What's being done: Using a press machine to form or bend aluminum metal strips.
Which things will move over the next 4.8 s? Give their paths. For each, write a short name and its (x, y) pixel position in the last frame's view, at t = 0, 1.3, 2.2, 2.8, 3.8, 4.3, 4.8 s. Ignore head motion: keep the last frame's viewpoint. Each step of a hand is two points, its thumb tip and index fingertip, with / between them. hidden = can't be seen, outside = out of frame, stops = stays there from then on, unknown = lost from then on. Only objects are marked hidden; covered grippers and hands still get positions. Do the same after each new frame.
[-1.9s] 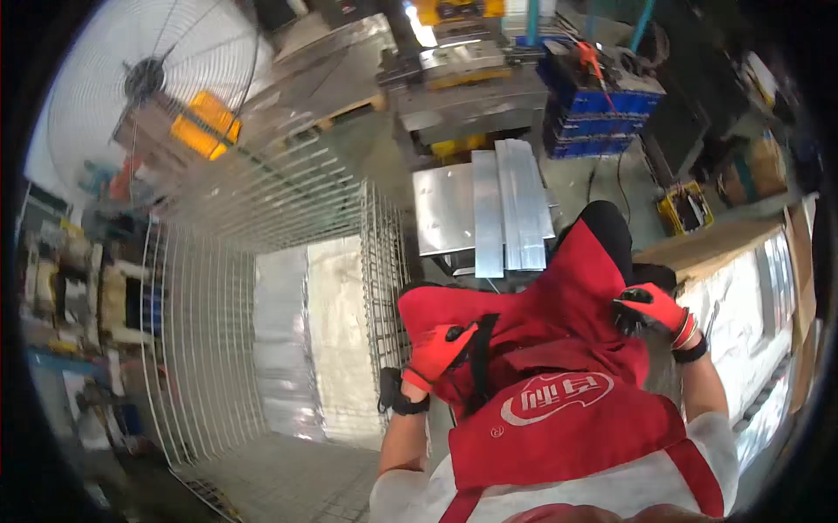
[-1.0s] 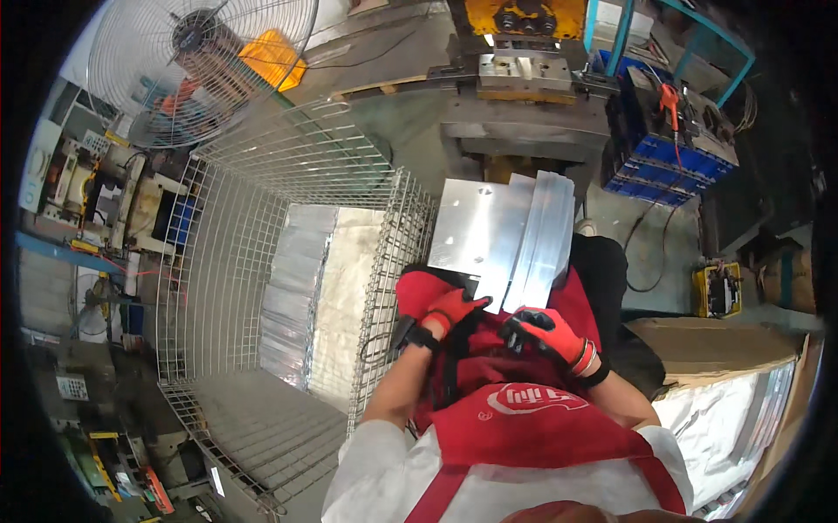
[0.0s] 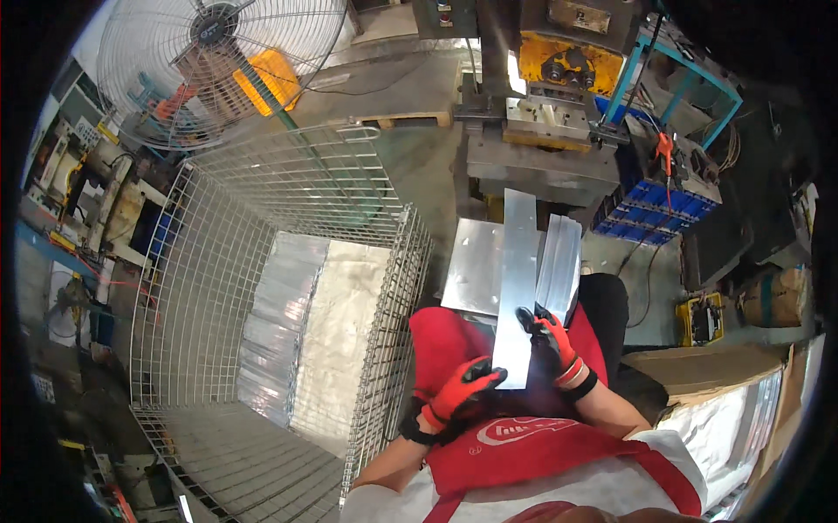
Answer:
flat aluminum strip: (517, 288) (593, 230) (571, 114) (551, 120) (479, 221) (477, 281) (493, 290)
orange air blow gun: (665, 146) (665, 146) (665, 146) (677, 139) (700, 161) (599, 181) (583, 172)
left hand: (498, 376)/(499, 367) (531, 353)/(543, 327) (476, 316)/(472, 304) (482, 306)/(481, 301) (457, 343)/(460, 336) (465, 367)/(467, 354) (468, 374)/(467, 360)
right hand: (541, 320)/(526, 305) (557, 285)/(547, 276) (658, 164)/(675, 163) (675, 159)/(688, 154) (692, 208)/(679, 200) (586, 204)/(605, 193) (561, 193)/(585, 187)

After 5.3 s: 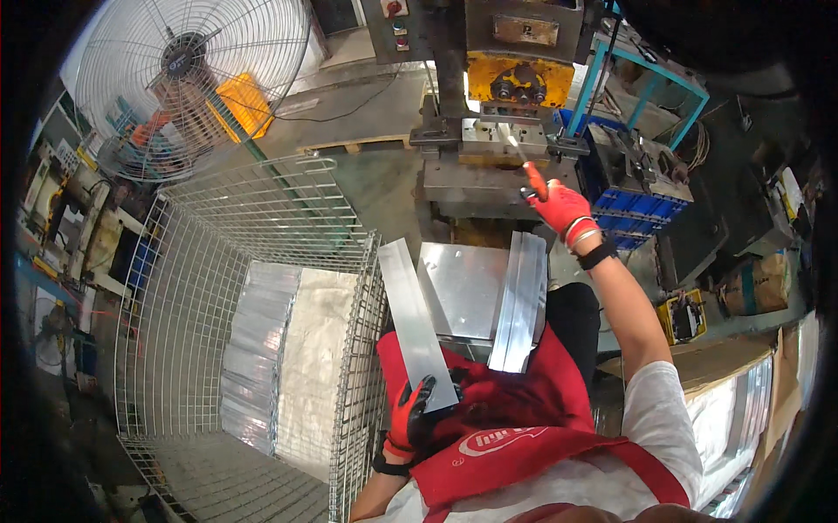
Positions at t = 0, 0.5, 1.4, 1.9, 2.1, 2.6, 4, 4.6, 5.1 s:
flat aluminum strip: (415, 326) (422, 324) (423, 326) (440, 321) (408, 318) (372, 285) (514, 229) (511, 216) (514, 208)
orange air blow gun: (537, 180) (546, 236) (558, 173) (531, 171) (576, 196) (643, 156) stops
left hand: (444, 401)/(435, 383) (450, 403)/(441, 382) (446, 406)/(444, 380) (445, 399)/(447, 378) (433, 406)/(427, 380) (388, 360)/(388, 338) (511, 294)/(515, 282) (502, 268)/(509, 264) (514, 251)/(519, 257)
right hand: (531, 202)/(554, 199) (545, 251)/(564, 241) (547, 190)/(567, 191) (518, 190)/(535, 182) (566, 223)/(559, 202) (634, 171)/(637, 158) (522, 254)/(513, 250) (520, 238)/(512, 234) (519, 254)/(517, 232)

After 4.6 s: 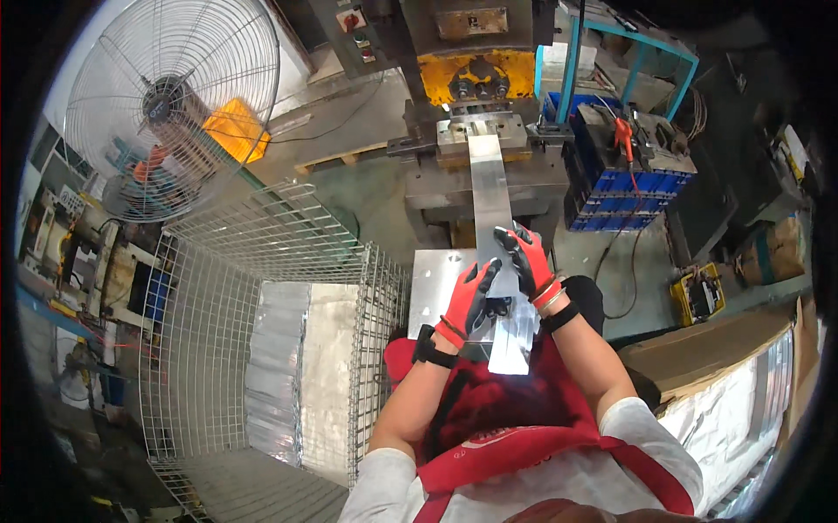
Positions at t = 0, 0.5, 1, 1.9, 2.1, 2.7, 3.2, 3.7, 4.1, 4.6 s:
flat aluminum strip: (492, 213) (493, 205) (493, 205) (494, 199) (494, 198) (496, 199) (494, 197) (495, 200) (496, 197) (488, 317)
left hand: (490, 268)/(498, 262) (497, 251)/(504, 255) (497, 255)/(503, 258) (499, 242)/(506, 251) (498, 240)/(506, 248) (496, 238)/(505, 245) (493, 238)/(502, 247) (495, 238)/(504, 245) (496, 238)/(508, 244) (460, 351)/(453, 343)
right hand: (503, 235)/(496, 232) (504, 252)/(501, 229) (506, 233)/(498, 228) (507, 219)/(502, 222) (508, 218)/(502, 221) (509, 224)/(499, 222) (508, 221)/(499, 218) (508, 225)/(500, 218) (510, 220)/(501, 219) (519, 309)/(508, 273)

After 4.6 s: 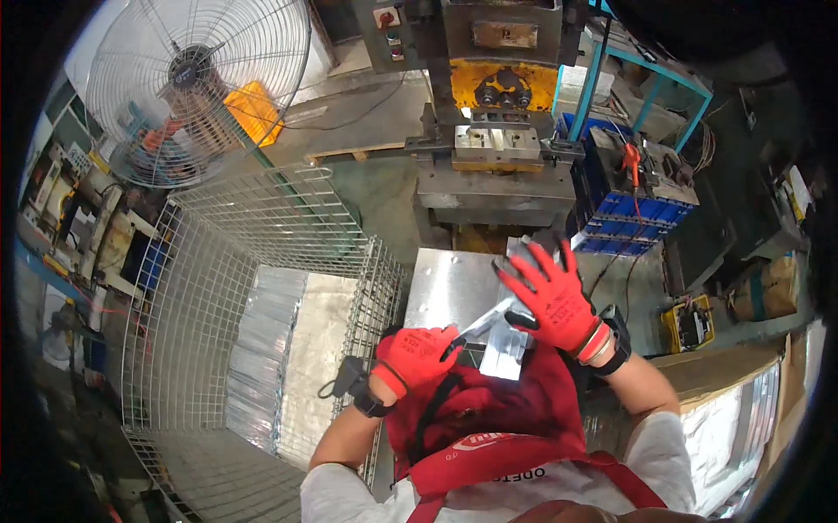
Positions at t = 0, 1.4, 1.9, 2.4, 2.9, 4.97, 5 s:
flat aluminum strip: (487, 318) (502, 219) (503, 207) (503, 206) (504, 208) (435, 288) (435, 288)
left hand: (456, 349)/(449, 341) (497, 262)/(507, 265) (501, 251)/(513, 255) (504, 248)/(513, 255) (503, 250)/(513, 256) (498, 359)/(478, 349) (499, 358)/(478, 348)
right hand: (519, 313)/(511, 276) (512, 209)/(501, 204) (518, 245)/(505, 232) (517, 244)/(506, 229) (518, 241)/(509, 233) (505, 317)/(536, 286) (505, 316)/(536, 287)

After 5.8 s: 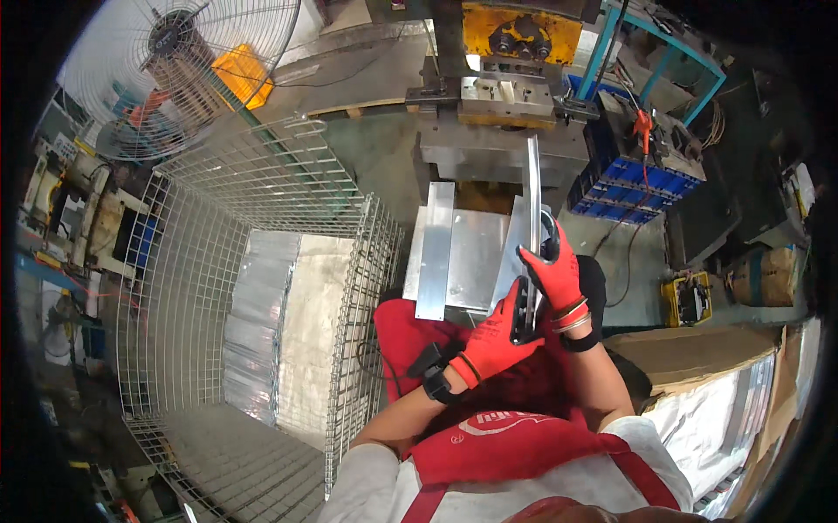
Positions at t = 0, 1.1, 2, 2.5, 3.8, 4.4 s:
flat aluminum strip: (534, 229) (517, 185) (514, 161) (513, 161) (509, 207) (484, 244)
left hand: (537, 333)/(519, 278) (515, 228)/(520, 229) (520, 237)/(514, 210) (513, 219)/(519, 212) (492, 274)/(490, 268) (410, 279)/(392, 239)
right hand: (521, 251)/(544, 215) (528, 187)/(513, 184) (514, 219)/(520, 190) (514, 218)/(520, 190) (530, 238)/(548, 200) (529, 271)/(524, 252)

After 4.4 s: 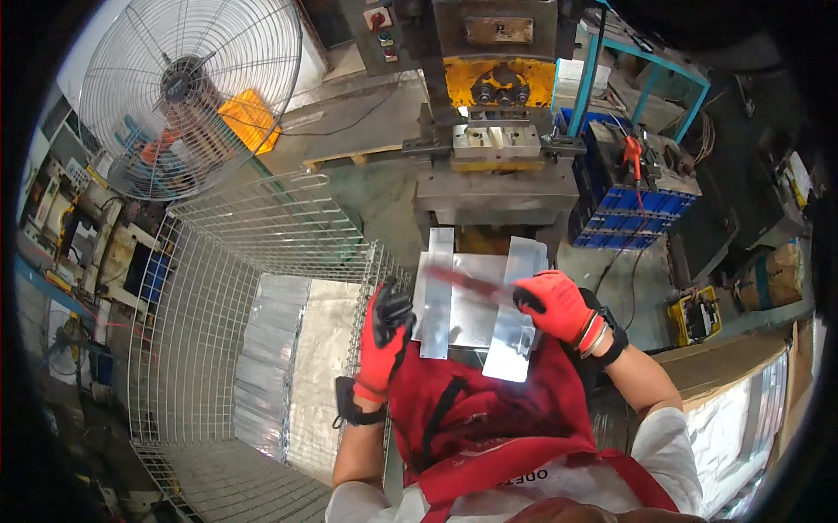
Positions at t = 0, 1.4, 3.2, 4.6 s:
flat aluminum strip: (478, 286) (503, 206) (525, 278) (443, 288)
left hand: (408, 322)/(391, 285) (502, 254)/(515, 259) (504, 347)/(509, 337) (460, 335)/(422, 317)
right hand: (522, 309)/(516, 291) (521, 251)/(510, 230) (539, 292)/(535, 281) (537, 317)/(523, 308)

